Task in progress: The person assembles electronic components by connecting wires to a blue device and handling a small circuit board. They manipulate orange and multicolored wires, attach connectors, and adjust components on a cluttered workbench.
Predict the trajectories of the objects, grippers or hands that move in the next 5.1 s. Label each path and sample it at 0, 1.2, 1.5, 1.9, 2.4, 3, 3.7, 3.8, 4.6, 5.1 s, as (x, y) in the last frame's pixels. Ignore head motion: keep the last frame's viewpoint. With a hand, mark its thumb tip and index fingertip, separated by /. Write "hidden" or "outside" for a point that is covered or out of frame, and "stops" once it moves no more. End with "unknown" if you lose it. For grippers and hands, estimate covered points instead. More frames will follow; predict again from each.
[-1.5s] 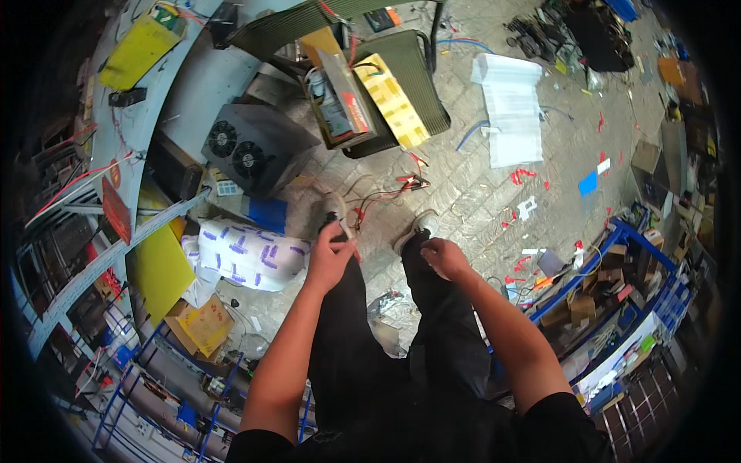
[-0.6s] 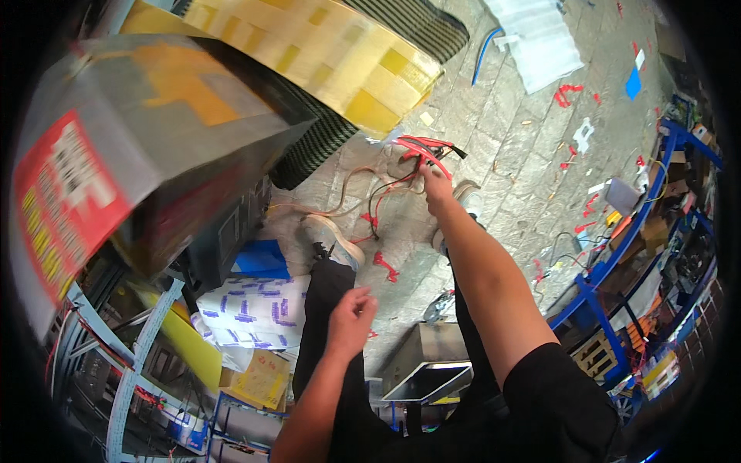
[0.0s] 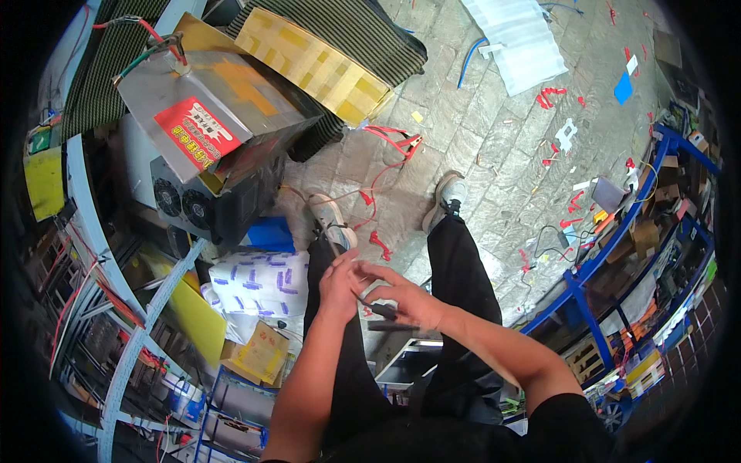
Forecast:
black lead with alligator clip: (368, 303) (360, 239) (383, 278) (272, 377) (141, 336) (145, 192) (167, 147) (164, 162) (194, 298) (178, 252)
red lead with alligator clip: (380, 176) (414, 177) (432, 235) (359, 312) (206, 390) (212, 224) (234, 171) (226, 177) (199, 265) (200, 249)
left hand: (347, 257)/(356, 250) (353, 263)/(363, 261) (373, 293)/(386, 299) (332, 354)/(344, 319) (169, 325)/(208, 324) (137, 154)/(168, 143) (98, 115)/(175, 74) (99, 139)/(165, 85) (244, 269)/(249, 243) (193, 226)/(216, 211)
right hand: (389, 315)/(372, 303) (405, 192)/(409, 186) (447, 221)/(431, 213) (362, 333)/(377, 348) (216, 353)/(231, 364) (241, 115)/(224, 156) (293, 46)/(261, 96) (280, 65)/(247, 115) (221, 268)/(218, 237) (253, 194)/(235, 208)

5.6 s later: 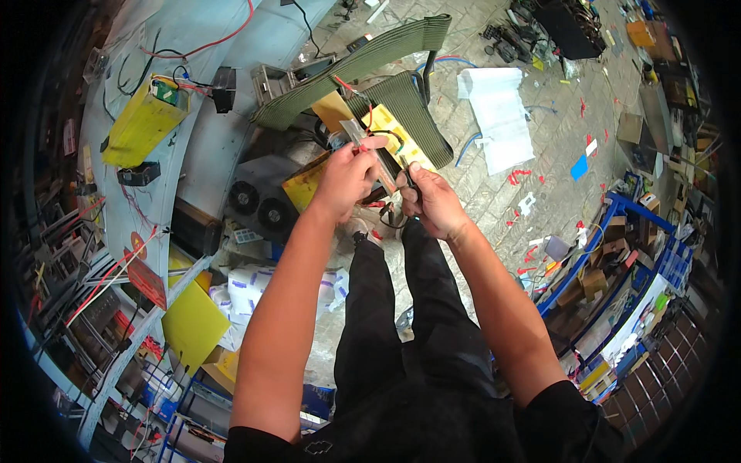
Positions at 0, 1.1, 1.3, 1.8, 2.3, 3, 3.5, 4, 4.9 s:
black lead with alligator clip: (410, 194) (412, 189) (412, 188) (408, 195) (423, 180) (409, 189) stops
red lead with alligator clip: (361, 168) (375, 165) (374, 164) (369, 167) (338, 180) (341, 188) (335, 184) (338, 184) (333, 146)
red battery wire: (359, 97) (359, 97) (359, 97) (359, 97) (359, 97) (359, 97) (359, 97) (354, 109) (355, 114)
left hand: (373, 155)/(385, 142) (386, 151)/(406, 142) (388, 153)/(407, 143) (379, 156)/(392, 142) (340, 165)/(348, 153) (336, 168)/(354, 160) (330, 167)/(339, 165) (335, 164)/(334, 165) (335, 124)/(335, 127)
right hand: (415, 164)/(401, 184) (413, 160)/(398, 178) (413, 160)/(399, 177) (415, 162)/(397, 171) (432, 153)/(420, 160) (416, 178)/(407, 175) (435, 161)/(433, 154) (359, 117)/(358, 113) (363, 118)/(356, 112)

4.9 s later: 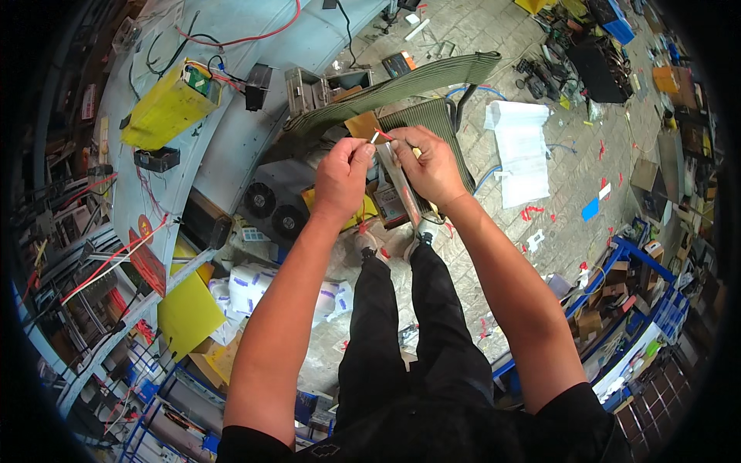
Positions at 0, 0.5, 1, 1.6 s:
red lead with alligator clip: (365, 168) (364, 169) (370, 166) (362, 146)
red battery wire: (394, 141) (394, 142) (399, 139) (399, 123)
left hand: (370, 147)/(369, 148) (369, 145)/(368, 151) (377, 138)/(377, 145) (367, 114)/(367, 117)
right hand: (399, 144)/(392, 136) (400, 148)/(392, 137) (408, 144)/(400, 134) (419, 154)/(419, 138)

